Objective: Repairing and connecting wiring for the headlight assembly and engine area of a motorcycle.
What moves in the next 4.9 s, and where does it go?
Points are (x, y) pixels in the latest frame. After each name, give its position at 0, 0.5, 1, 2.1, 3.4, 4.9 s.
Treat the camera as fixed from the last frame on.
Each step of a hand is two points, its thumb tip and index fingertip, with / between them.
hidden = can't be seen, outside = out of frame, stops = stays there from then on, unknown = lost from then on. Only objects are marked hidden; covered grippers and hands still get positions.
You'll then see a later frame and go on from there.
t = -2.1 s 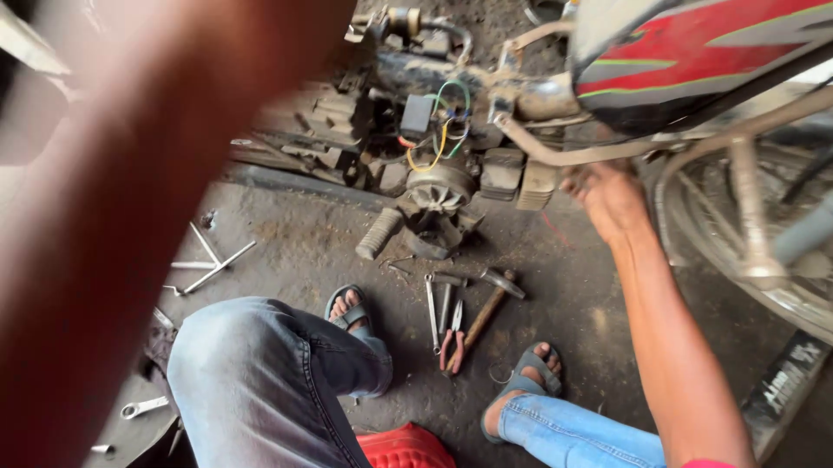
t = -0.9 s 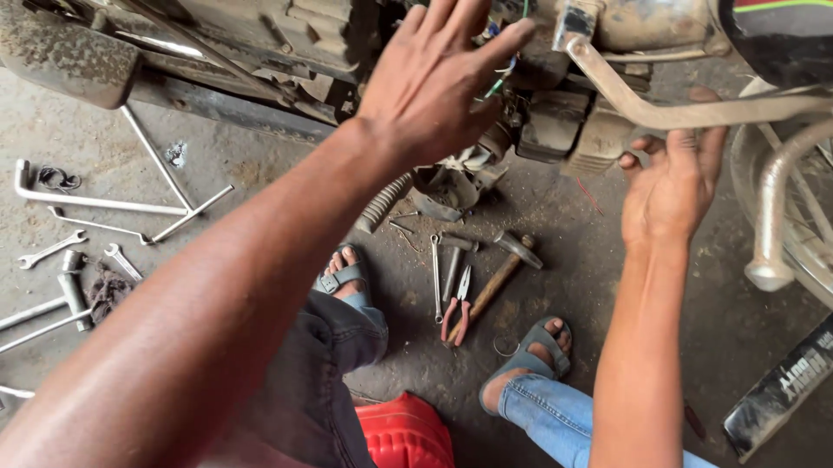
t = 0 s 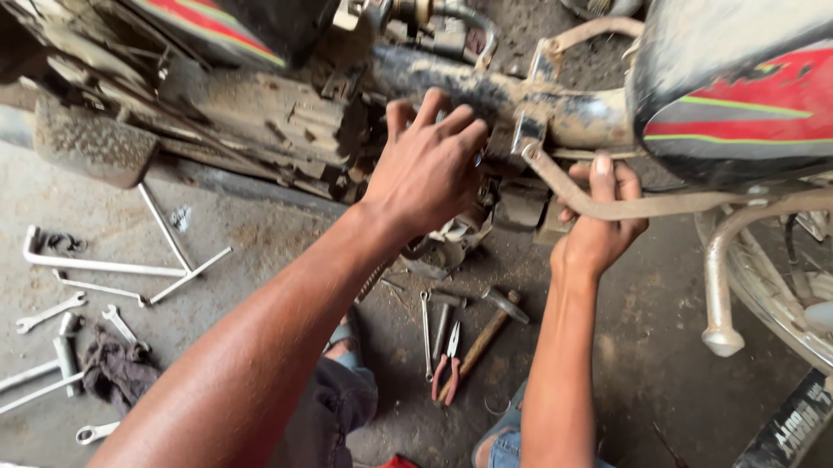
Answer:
dusty wiring harness bundle: (599, 155) (605, 162) (611, 161) (620, 169) (619, 175) (612, 173)
green, yellow and blue connector wires: (445, 130) (437, 105) (439, 147) stops
left hand: (468, 173)/(472, 148) (492, 178)/(495, 155) (542, 158)/(561, 145) (598, 177)/(599, 170) (601, 180)/(616, 169) (582, 177)/(599, 170)
right hand: (609, 162)/(598, 168) (622, 170)/(629, 160) (636, 172)/(629, 167) (631, 180)/(624, 163) (623, 176)/(616, 171) (633, 181)/(626, 171)

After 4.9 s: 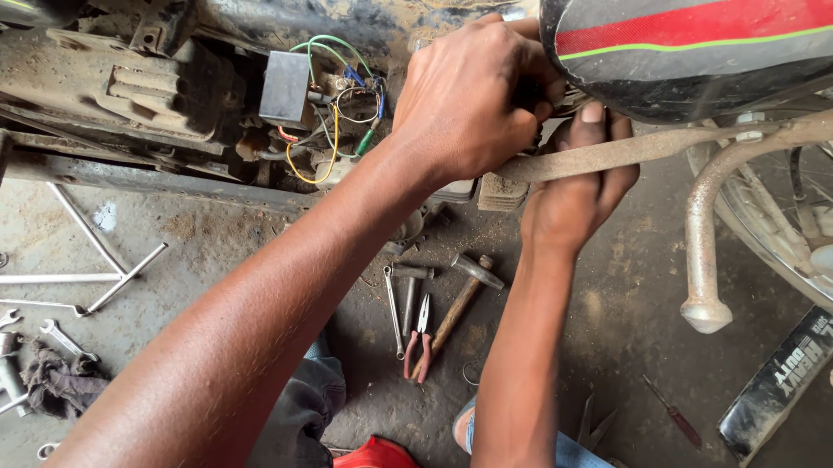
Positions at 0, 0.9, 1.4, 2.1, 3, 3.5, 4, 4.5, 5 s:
dusty wiring harness bundle: (568, 101) (578, 100) (582, 111) (584, 97) (579, 107) (577, 110) (568, 102) stops
left hand: (523, 112)/(546, 99) (522, 111)/(545, 111) (533, 117)/(552, 106) (536, 118)/(564, 99) (567, 109)/(564, 99) (542, 124)/(559, 111) (522, 116)/(528, 96) (522, 101)/(539, 79) (524, 106)/(544, 83)
right hand: (597, 108)/(587, 95) (593, 116)/(590, 105) (594, 134)/(587, 124) (596, 120)/(594, 101) (599, 122)/(588, 104) (601, 123)/(604, 104) (589, 112)/(575, 110) (592, 115)/(567, 111) (589, 127)/(583, 111)

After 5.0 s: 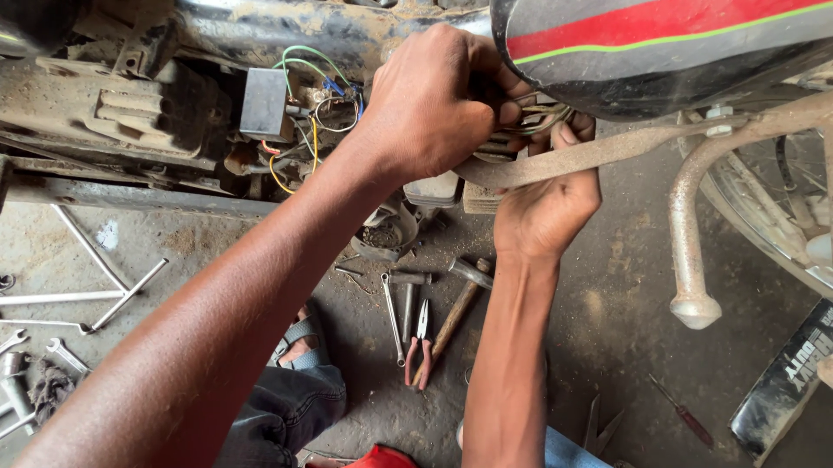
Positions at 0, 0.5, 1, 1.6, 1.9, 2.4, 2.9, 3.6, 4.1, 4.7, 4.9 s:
left hand: (500, 114)/(519, 91) (495, 123)/(514, 102) (493, 134)/(524, 118) (518, 123)/(526, 114) (530, 111)/(508, 101) (522, 108)/(516, 94) (504, 125)/(508, 111) (529, 132)/(526, 104) (503, 122)/(533, 98) (507, 112)/(518, 89) (508, 113)/(517, 92)
right hand: (567, 131)/(560, 116) (542, 126)/(538, 125) (542, 127)/(543, 124) (567, 118)/(566, 107) (563, 115)/(554, 100) (562, 119)/(553, 112) (543, 124)/(545, 120) (558, 141)/(577, 112) (555, 134)/(554, 116) (564, 136)/(556, 108) (563, 143)/(557, 104)

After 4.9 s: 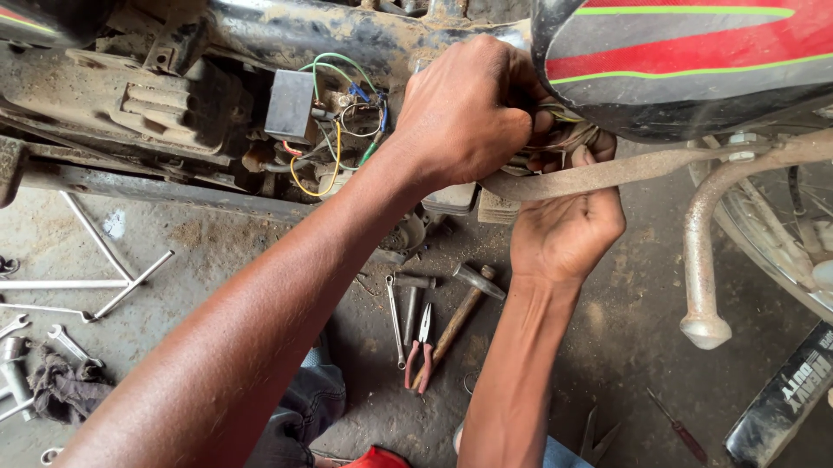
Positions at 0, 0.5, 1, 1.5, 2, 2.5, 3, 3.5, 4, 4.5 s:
dusty wiring harness bundle: (570, 127) (570, 113) (562, 117) (561, 118) (572, 126) (565, 125) (567, 138) (555, 115) hidden hidden
left hand: (536, 121)/(546, 101) (520, 129)/(546, 105) (530, 136)/(541, 106) (524, 135)/(541, 102) (526, 144)/(541, 100) (525, 137)/(532, 105) (528, 134)/(531, 99) (508, 147)/(533, 84) (491, 116)/(501, 73) (517, 147)/(519, 107)
right hand: (589, 153)/(586, 114) (564, 155)/(578, 150) (568, 145)/(557, 136) (560, 153)/(556, 125) (567, 167)/(568, 145) (584, 145)/(575, 125) (592, 159)/(570, 150) (581, 132)/(579, 99) unknown

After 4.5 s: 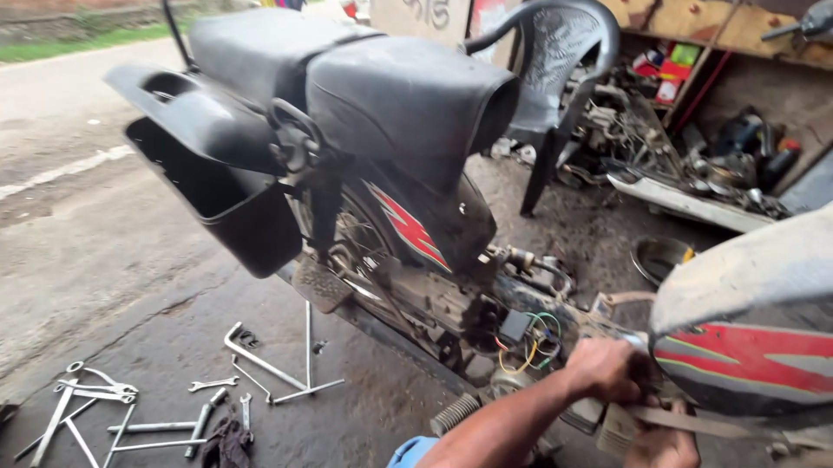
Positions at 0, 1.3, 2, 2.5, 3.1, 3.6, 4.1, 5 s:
dusty wiring harness bundle: hidden (655, 394) (647, 394) (658, 396) (656, 401) (654, 402) (637, 383) (666, 390)
green, yellow and blue connector wires: (538, 342) (542, 350) (543, 341) (543, 334) (548, 332) (557, 333) (563, 332) (571, 347)
left hand: (645, 403)/(648, 380) (542, 349)/(548, 323) (530, 356)/(576, 335) (536, 356)/(536, 306) (542, 338)/(524, 316) (539, 340)/(525, 323) (526, 338)/(524, 322) (519, 359)/(516, 348)
right hand: (686, 409)/(675, 389) (649, 394)/(646, 395) (636, 391)/(642, 392) (649, 399)/(659, 404) (653, 407)/(654, 419) (657, 410)/(655, 416) (642, 406)/(639, 404) (532, 353)/(548, 345)

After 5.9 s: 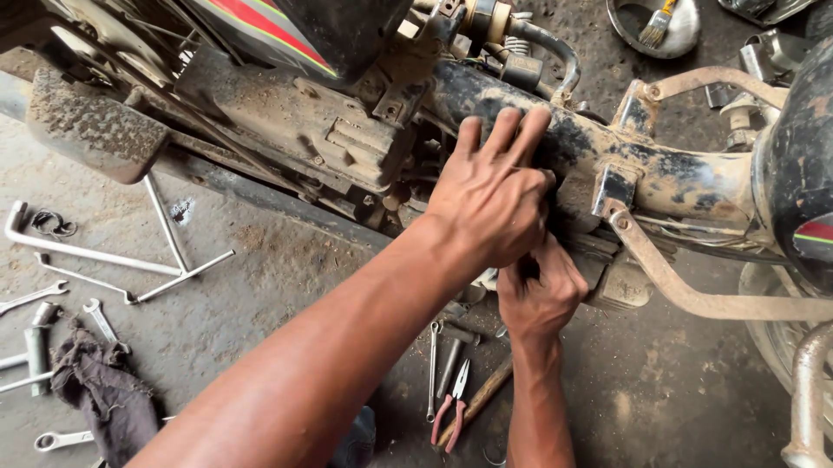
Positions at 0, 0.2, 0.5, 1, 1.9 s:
left hand: (528, 205)/(532, 188) (539, 203)/(535, 184) (558, 193)/(543, 201) (561, 198)/(532, 196) (679, 273)/(671, 277)
right hand: (510, 234)/(528, 228) (514, 237)/(521, 236) (510, 242)/(521, 233) (499, 246)/(521, 240) (533, 255)/(536, 253)

